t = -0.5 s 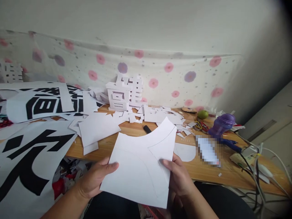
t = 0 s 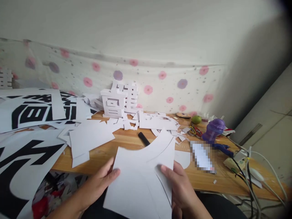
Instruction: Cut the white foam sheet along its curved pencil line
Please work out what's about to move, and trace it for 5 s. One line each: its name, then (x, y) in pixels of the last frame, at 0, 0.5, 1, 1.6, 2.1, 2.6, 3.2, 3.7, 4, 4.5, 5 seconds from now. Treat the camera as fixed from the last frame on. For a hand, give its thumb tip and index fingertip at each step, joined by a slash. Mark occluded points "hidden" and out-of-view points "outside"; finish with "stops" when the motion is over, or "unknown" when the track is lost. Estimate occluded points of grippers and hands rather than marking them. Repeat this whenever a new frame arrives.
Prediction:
white foam sheet with curved pencil lines: (142, 179) (139, 190) (137, 196) (138, 198) (137, 199) (136, 204) (144, 193) (133, 160) (135, 157) (136, 153) (138, 154)
left hand: (119, 166)/(123, 155) (141, 158)/(130, 166) (140, 158)/(128, 165) (143, 164)/(130, 171) (142, 164)/(130, 172) (142, 164)/(130, 171) (149, 172)/(145, 169) (147, 143)/(148, 138) unknown
right hand: (161, 165)/(155, 161) (154, 175)/(144, 171) (152, 174)/(145, 172) (156, 174)/(150, 170) (156, 174)/(150, 168) (155, 172)/(150, 167) (155, 169)/(151, 168) (217, 169)/(213, 169) (214, 167)/(209, 168) (212, 148)/(210, 148) (210, 151)/(207, 151)

